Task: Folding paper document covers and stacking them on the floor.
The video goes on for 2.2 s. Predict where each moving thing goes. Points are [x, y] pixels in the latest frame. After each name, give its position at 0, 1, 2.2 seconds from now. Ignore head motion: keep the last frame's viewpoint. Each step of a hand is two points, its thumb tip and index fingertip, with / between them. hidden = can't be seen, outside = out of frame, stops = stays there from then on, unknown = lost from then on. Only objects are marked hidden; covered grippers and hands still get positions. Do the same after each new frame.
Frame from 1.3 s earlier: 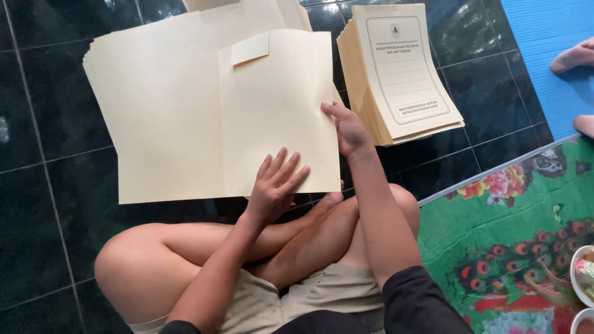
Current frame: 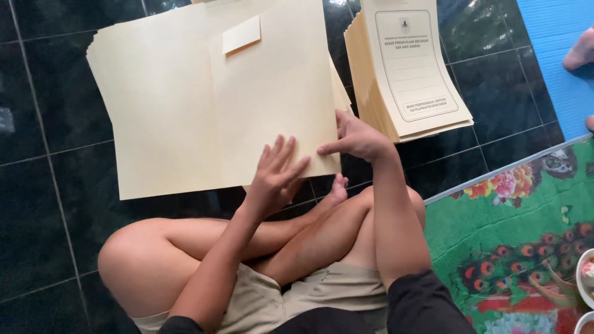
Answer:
left hand: [304, 176]/[309, 157] [274, 166]/[265, 145] [276, 166]/[265, 146]
right hand: [316, 153]/[317, 120] [248, 96]/[258, 83] [225, 76]/[260, 46]

